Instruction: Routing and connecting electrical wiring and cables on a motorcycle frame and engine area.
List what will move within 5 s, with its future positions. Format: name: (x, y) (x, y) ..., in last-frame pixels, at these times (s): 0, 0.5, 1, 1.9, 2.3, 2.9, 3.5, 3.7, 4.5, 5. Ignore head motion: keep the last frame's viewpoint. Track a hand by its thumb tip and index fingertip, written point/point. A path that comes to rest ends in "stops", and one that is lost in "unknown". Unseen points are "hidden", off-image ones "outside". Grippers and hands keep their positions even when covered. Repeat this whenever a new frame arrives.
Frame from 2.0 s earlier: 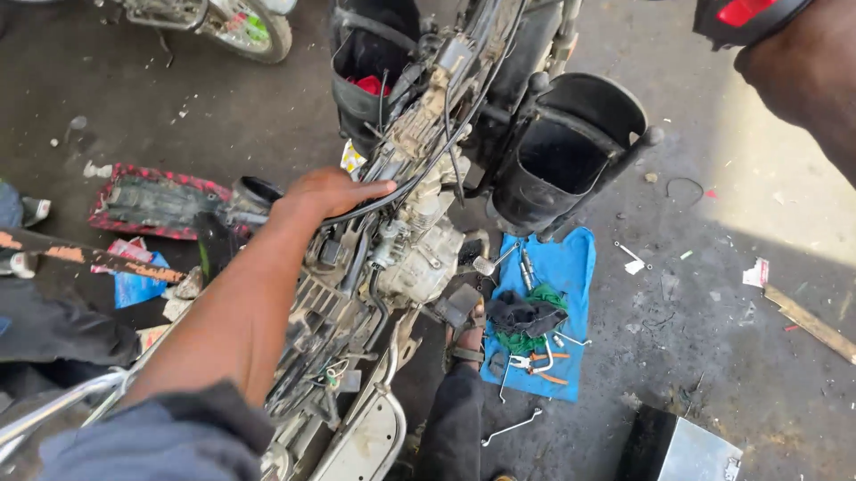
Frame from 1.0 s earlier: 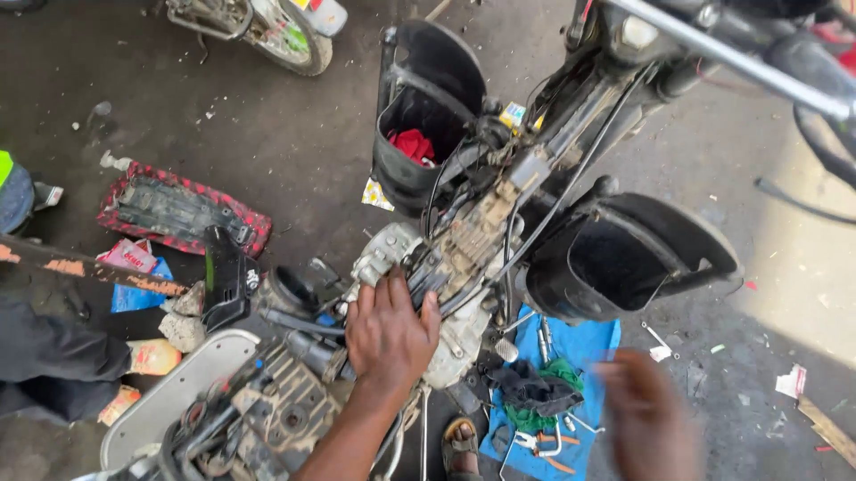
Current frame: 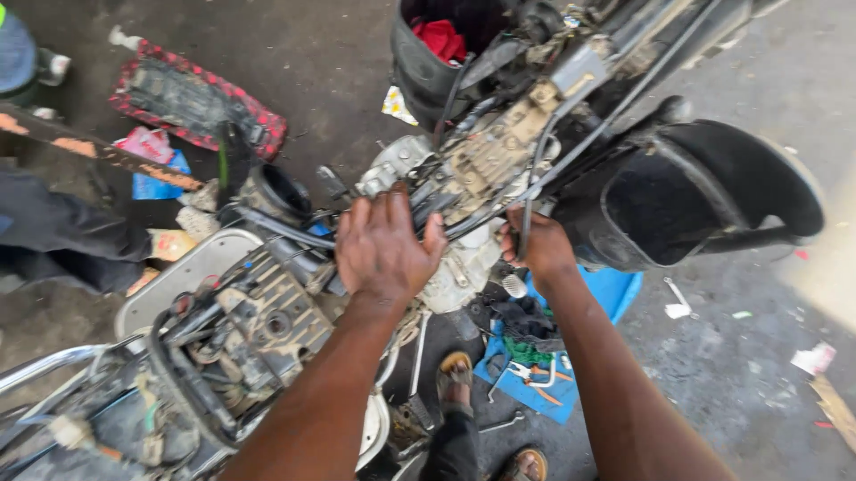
thin black cable: (528, 200) (528, 206) (531, 205) (526, 209) (526, 209) (521, 219) (531, 207) (532, 203) (522, 202) (520, 197)
right hand: (512, 211)/(501, 229) (487, 285)/(483, 270) (531, 249)/(517, 247) (523, 252)/(503, 255) (524, 256)/(512, 252) (496, 329)/(463, 296) (506, 216)/(504, 221) (507, 209)/(500, 217) (503, 207)/(498, 225) (501, 205)/(497, 221)

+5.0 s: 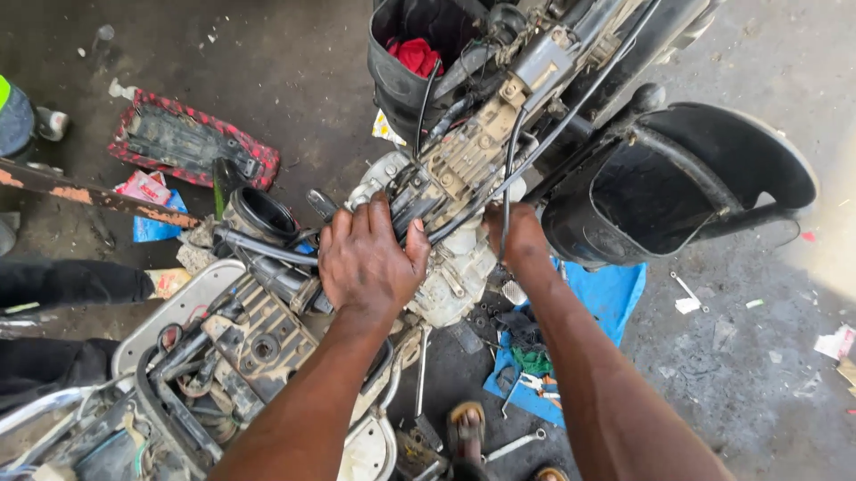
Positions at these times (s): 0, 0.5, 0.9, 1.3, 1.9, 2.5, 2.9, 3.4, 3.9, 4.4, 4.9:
thin black cable: (507, 200) (511, 201) (526, 208) (506, 206) (506, 206) (509, 221) (499, 217) (502, 199) stops
left hand: (416, 225)/(379, 194) (416, 225)/(379, 192) (413, 224)/(373, 193) (408, 223)/(387, 192) (483, 291)/(486, 287) (462, 318)/(469, 317) (416, 321)/(425, 318) (455, 316)/(459, 322) (382, 318)/(393, 319) (379, 315)/(392, 319) (498, 268)/(498, 276)
right hand: (489, 210)/(488, 226) (493, 219)/(490, 225) (502, 230)/(498, 243) (580, 218)/(560, 215) (513, 319)/(494, 318) (487, 237)/(496, 257) (486, 239)/(495, 253) (483, 232)/(486, 247) (491, 237)/(488, 249) (485, 234)/(489, 250) (487, 234)/(497, 239)

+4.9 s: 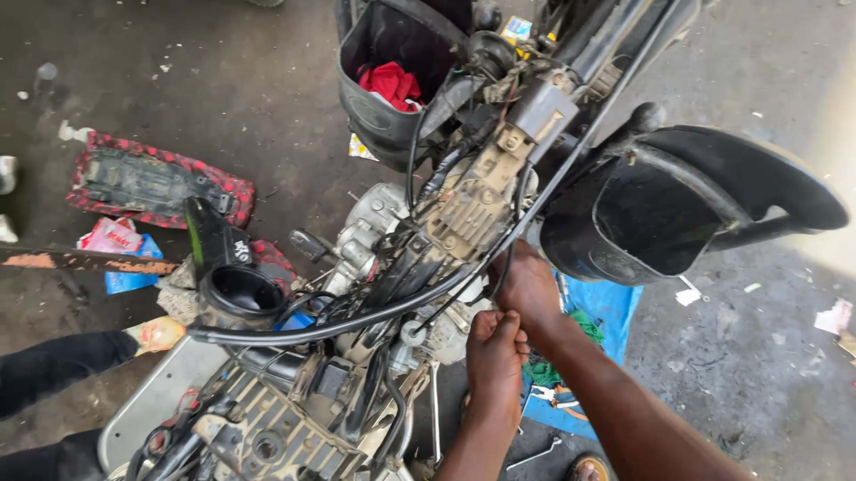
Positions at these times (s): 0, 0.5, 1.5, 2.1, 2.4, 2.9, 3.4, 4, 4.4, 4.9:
thin black cable: (511, 251) (510, 250) (508, 248) (509, 241) (505, 243) (526, 374) (526, 374) (526, 374) (526, 374) (504, 249)
left hand: (512, 316)/(513, 325) (499, 295)/(500, 317) (487, 296)/(497, 316) (581, 342)/(570, 330) (498, 335)/(496, 329) (475, 334)/(461, 331) (467, 331)/(453, 304) (467, 318)/(453, 296) (465, 315)/(455, 299) (470, 311)/(476, 291)
right hand: (492, 273)/(503, 277) (496, 280)/(510, 288) (492, 270)/(501, 280) (496, 274)/(499, 279) (495, 264)/(493, 260) (471, 318)/(463, 303) (447, 302)/(449, 259) (453, 297)/(452, 253) (464, 303)/(471, 261) (459, 288)/(455, 280)

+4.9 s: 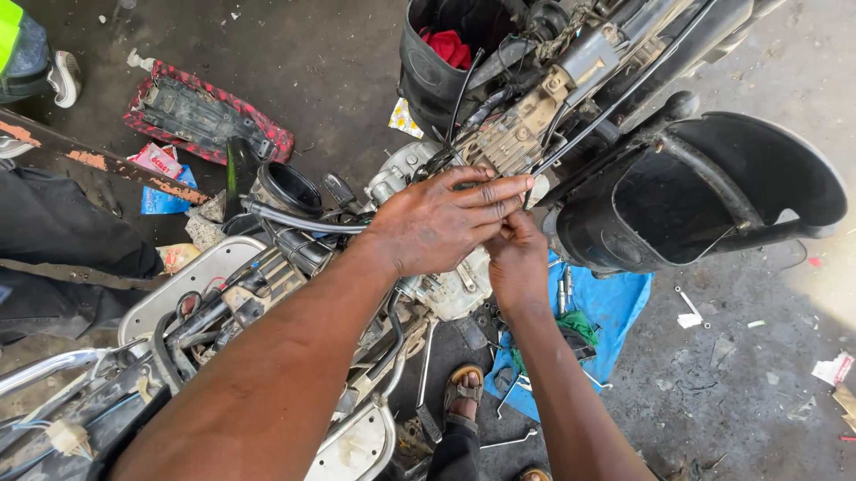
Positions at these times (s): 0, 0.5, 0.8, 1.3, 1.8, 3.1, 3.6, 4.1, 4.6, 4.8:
thin black cable: (539, 163) (546, 153) (547, 148) (536, 166) (531, 191) stops
left hand: (494, 229)/(502, 215) (487, 202)/(481, 134) (464, 176)/(459, 136) (442, 159)/(438, 155) (479, 186)/(436, 189) (480, 208)/(448, 184) (485, 219)/(445, 186) (488, 233)/(440, 188) (488, 224)/(446, 187) (487, 218)/(445, 185)
right hand: (482, 225)/(481, 215) (530, 182)/(520, 194) (502, 195)/(496, 208) (478, 198)/(460, 210) (445, 248)/(436, 249) (443, 266)/(440, 275) (438, 266)/(429, 270) (448, 268)/(429, 263) (448, 261)/(433, 269) (448, 259)/(434, 270)

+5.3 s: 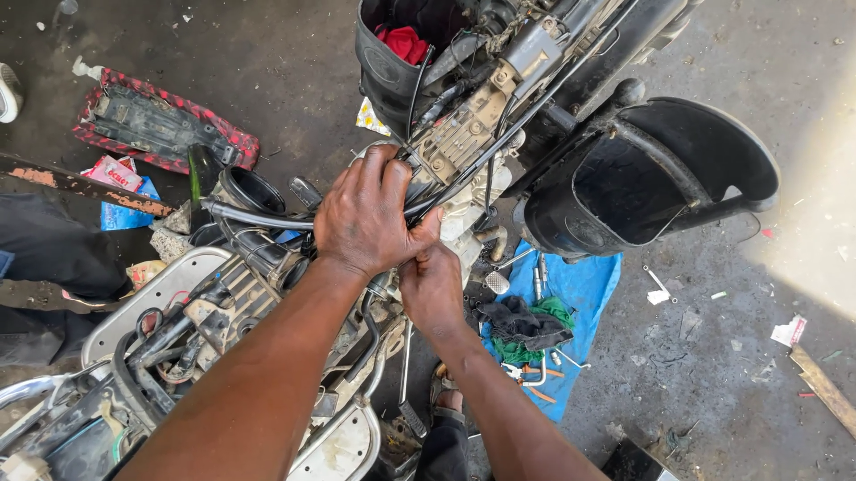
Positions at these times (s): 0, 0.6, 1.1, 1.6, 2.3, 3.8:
right hand: (414, 256)/(400, 265) (415, 259)/(400, 263) (410, 262)/(401, 263) (413, 260)/(399, 264) (409, 262)/(404, 258) (450, 261)/(447, 234)

